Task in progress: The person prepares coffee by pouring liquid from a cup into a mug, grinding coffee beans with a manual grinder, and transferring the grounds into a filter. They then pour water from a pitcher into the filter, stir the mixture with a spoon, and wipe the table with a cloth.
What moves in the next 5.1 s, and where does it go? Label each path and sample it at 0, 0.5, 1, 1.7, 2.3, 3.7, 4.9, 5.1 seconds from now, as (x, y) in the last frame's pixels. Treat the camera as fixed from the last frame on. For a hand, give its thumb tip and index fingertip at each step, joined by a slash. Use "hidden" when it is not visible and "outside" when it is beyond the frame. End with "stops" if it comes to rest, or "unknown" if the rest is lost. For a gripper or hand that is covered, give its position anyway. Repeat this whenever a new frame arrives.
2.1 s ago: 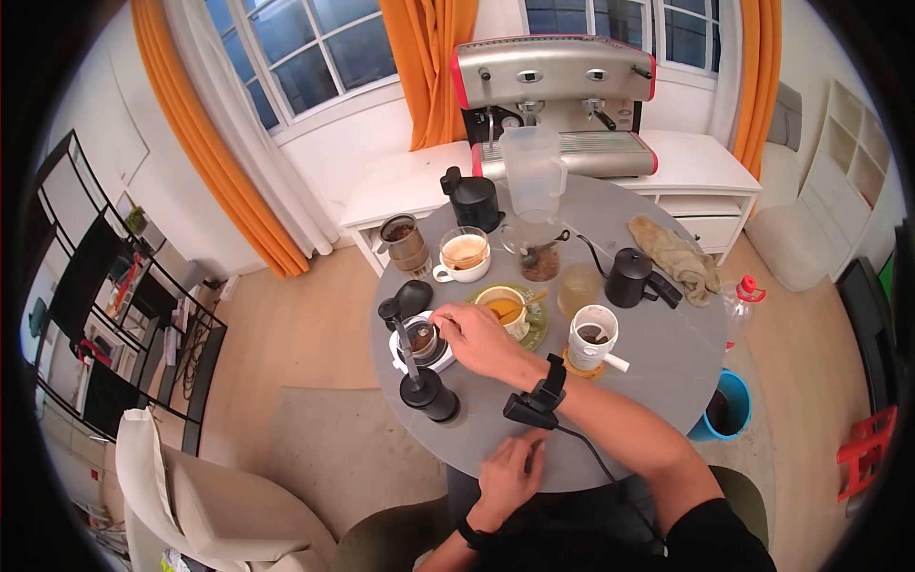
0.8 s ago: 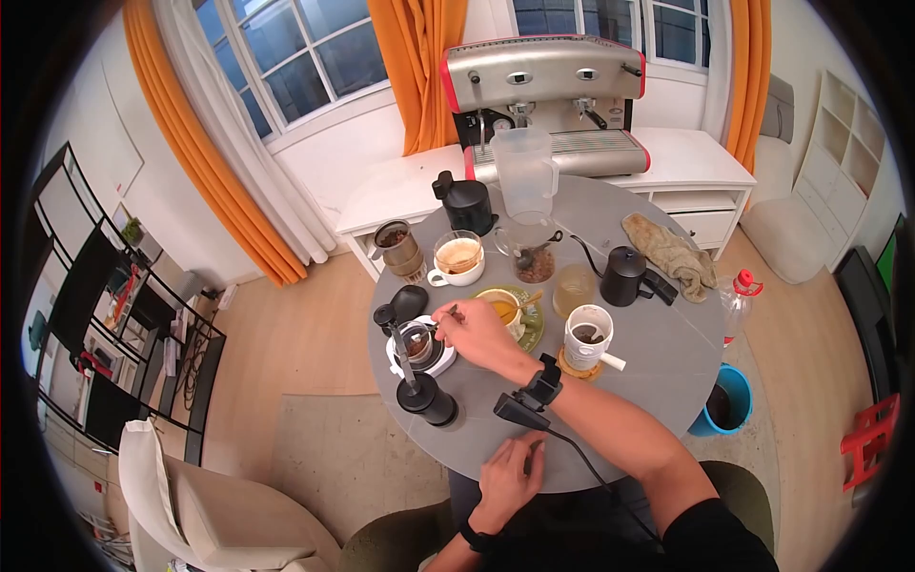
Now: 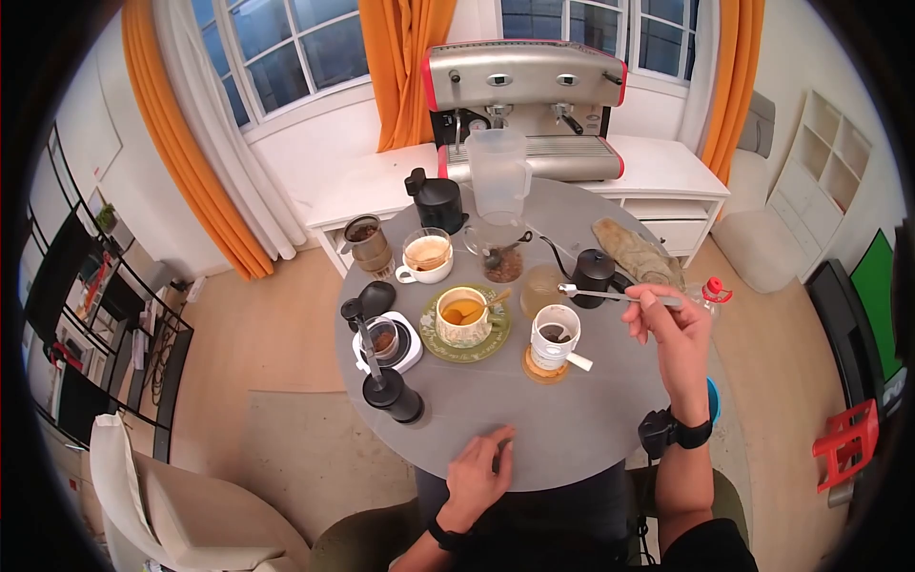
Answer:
small metal spoon: (615, 296) (527, 309) (398, 337) stops
black gooseneck kettle: (592, 277) (592, 277) (592, 277) (592, 277) (591, 280) (663, 368) (651, 352) (649, 352)
left hand: (508, 446)/(507, 434) (508, 445)/(507, 430) (508, 446)/(505, 439) (507, 446)/(507, 430) (504, 445)/(504, 428) (568, 455)/(579, 422) (615, 444)/(631, 374) (616, 443)/(629, 374)
right hand: (644, 296)/(628, 291) (552, 311)/(536, 306) (403, 326)/(400, 323) (598, 308)/(589, 294) (612, 283)/(610, 297) (699, 382)/(696, 406) (681, 369)/(689, 376) (679, 368)/(690, 373)

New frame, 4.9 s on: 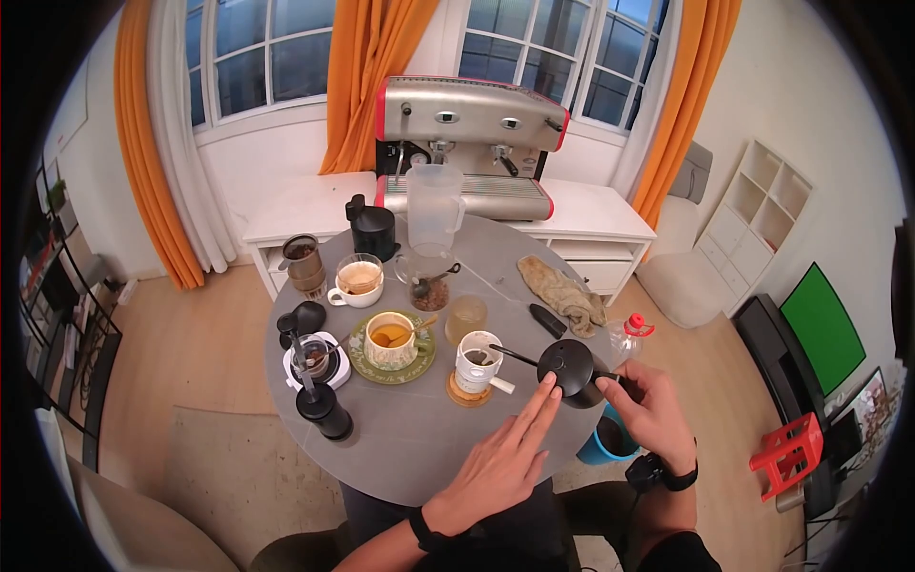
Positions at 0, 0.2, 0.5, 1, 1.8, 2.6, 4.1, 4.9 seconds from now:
black gooseneck kettle: (572, 372) (570, 372) (568, 367) (568, 371) (565, 372) (572, 386) (506, 306) (509, 305)
left hand: (542, 456)/(553, 389) (544, 455)/(552, 389) (546, 454)/(550, 385) (552, 459)/(549, 393) (550, 459)/(545, 392) (547, 461)/(550, 393) (446, 468)/(441, 454) (448, 469)/(442, 454)
right hand: (602, 384)/(610, 391) (599, 383)/(610, 388) (595, 381)/(609, 387) (598, 387)/(614, 389) (592, 390)/(607, 389) (600, 397)/(610, 403) (529, 309)/(528, 327) (546, 321)/(553, 315)

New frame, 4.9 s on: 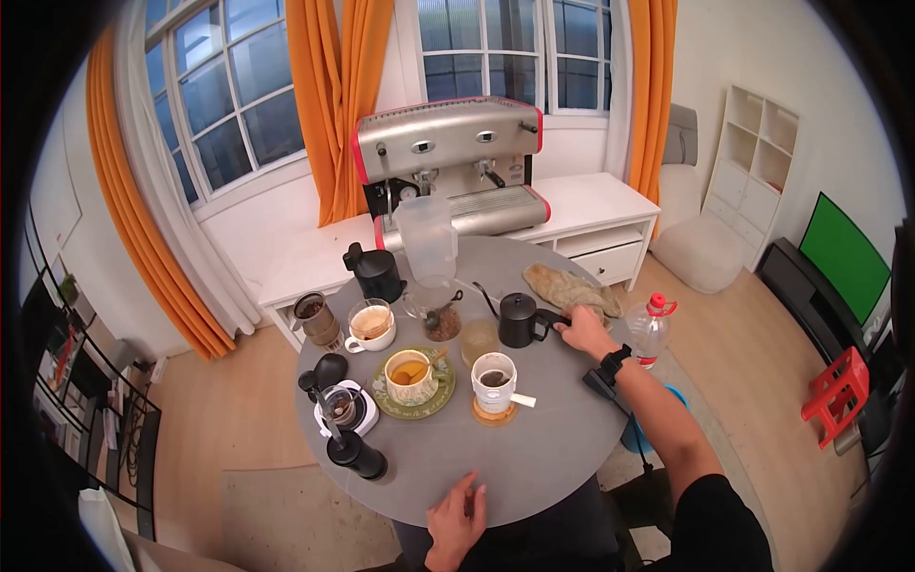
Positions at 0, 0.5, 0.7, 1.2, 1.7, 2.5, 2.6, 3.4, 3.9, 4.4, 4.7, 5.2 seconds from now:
stained beige cloth: (572, 290) (557, 286) (558, 280) (573, 278) (596, 346) (521, 454) (509, 451) (586, 429) (623, 312) (579, 292) stops
left hand: (483, 489)/(474, 476) (482, 488)/(473, 474) (482, 488)/(473, 475) (481, 488)/(469, 474) (479, 491)/(473, 478) (469, 522)/(471, 513) (472, 525)/(474, 516) (464, 513)/(467, 508) (478, 496)/(481, 497) (485, 495)/(485, 497) (487, 497)/(487, 496) (494, 495)/(491, 496)
right hand: (559, 326)/(565, 318) (550, 296)/(546, 278) (548, 288)/(543, 273) (561, 285)/(563, 272) (596, 364)/(593, 346) (487, 489)/(475, 461) (469, 483)/(458, 454) (586, 455)/(569, 446) (609, 290)/(604, 270) (594, 319)/(594, 320) (595, 378)/(592, 397) (606, 372)/(609, 404)

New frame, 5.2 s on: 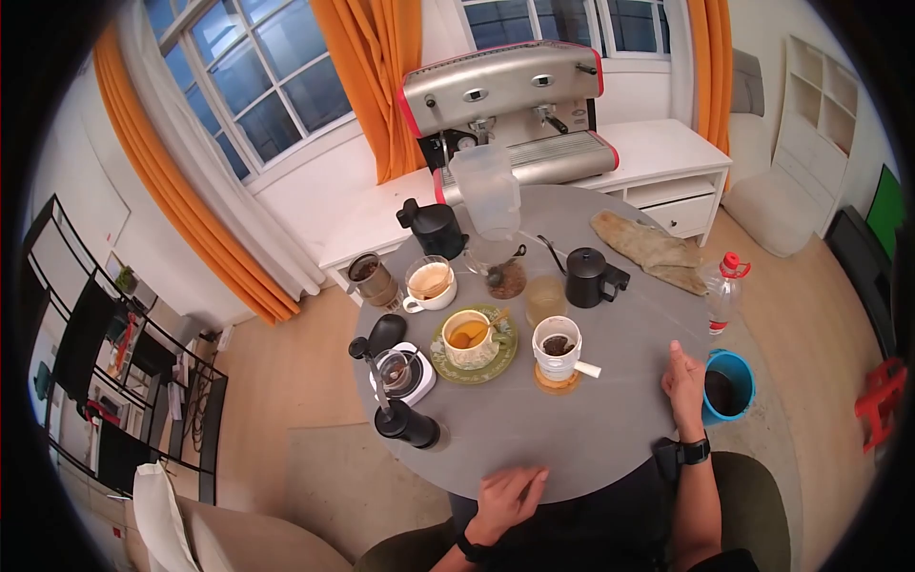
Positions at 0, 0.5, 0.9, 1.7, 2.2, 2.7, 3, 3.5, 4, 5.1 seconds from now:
black manual coffee grinder: (405, 425) (405, 425) (405, 425) (405, 425) (405, 426) (425, 450) (447, 463) (444, 459) stops
left hand: (544, 472)/(541, 473) (546, 472)/(541, 475) (544, 472)/(539, 475) (530, 473)/(522, 475) (446, 430)/(401, 420) (464, 453)/(444, 439) (486, 463)/(472, 455) (487, 460)/(474, 448) (482, 455)/(469, 443) (487, 457)/(478, 450)
right hand: (676, 343)/(676, 379) (671, 345)/(670, 381) (669, 346)/(670, 380) (665, 349)/(667, 382) (665, 348)/(668, 380) (604, 394)/(622, 413) (457, 431)/(453, 396) (546, 452)/(525, 429) (402, 538)/(392, 529) (420, 545)/(414, 538)

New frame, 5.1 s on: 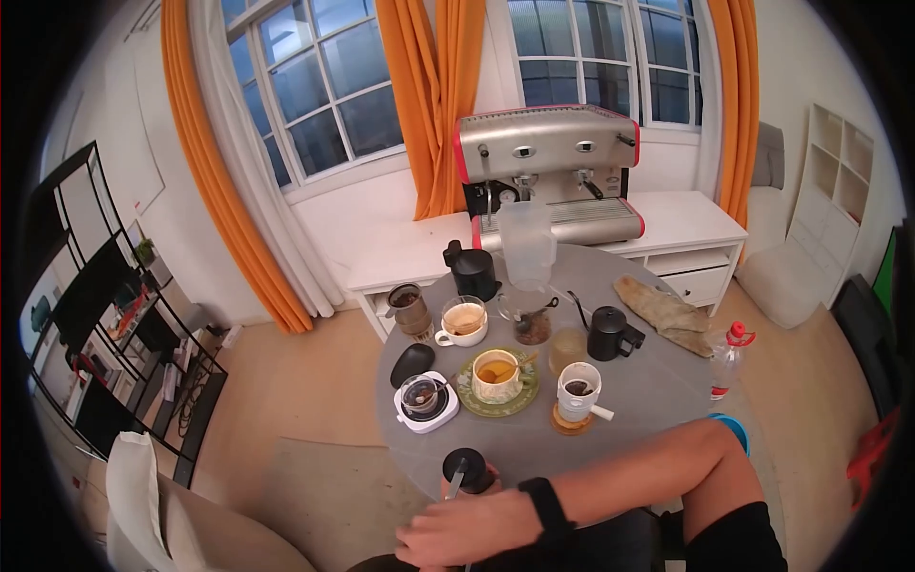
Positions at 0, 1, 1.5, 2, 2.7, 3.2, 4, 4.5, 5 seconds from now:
right hand: (434, 554)/(429, 546) (509, 567)/(500, 560) (438, 412)/(431, 405) (535, 558)/(522, 548) (499, 399)/(494, 393) (477, 569)/(462, 561) (577, 508)/(562, 496) (403, 455)/(387, 446) (573, 513)/(550, 488)

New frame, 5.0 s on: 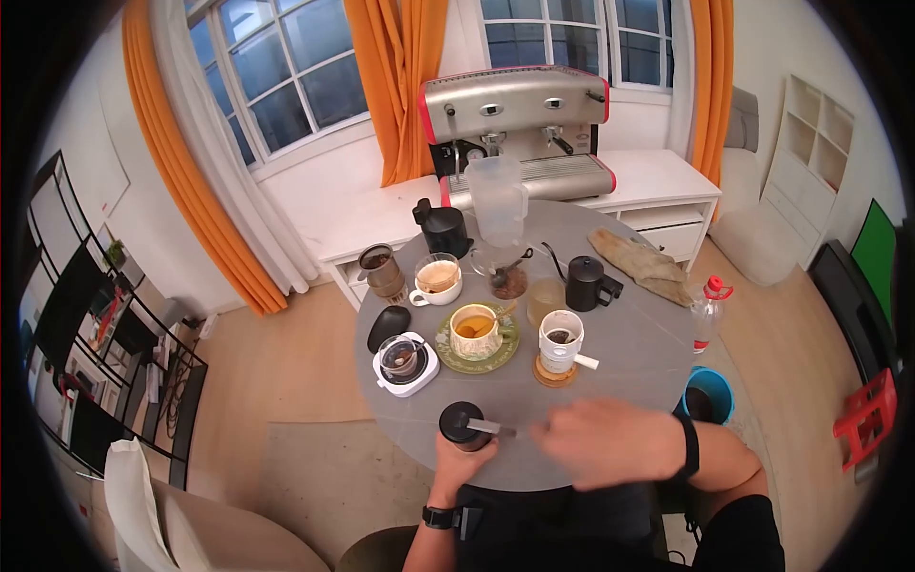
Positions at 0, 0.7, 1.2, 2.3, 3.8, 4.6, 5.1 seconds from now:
right hand: (570, 466)/(543, 440) (434, 364)/(428, 354) (492, 531)/(465, 523) (396, 458)/(385, 452) (517, 526)/(512, 519) (560, 480)/(554, 477) (393, 387)/(383, 380)

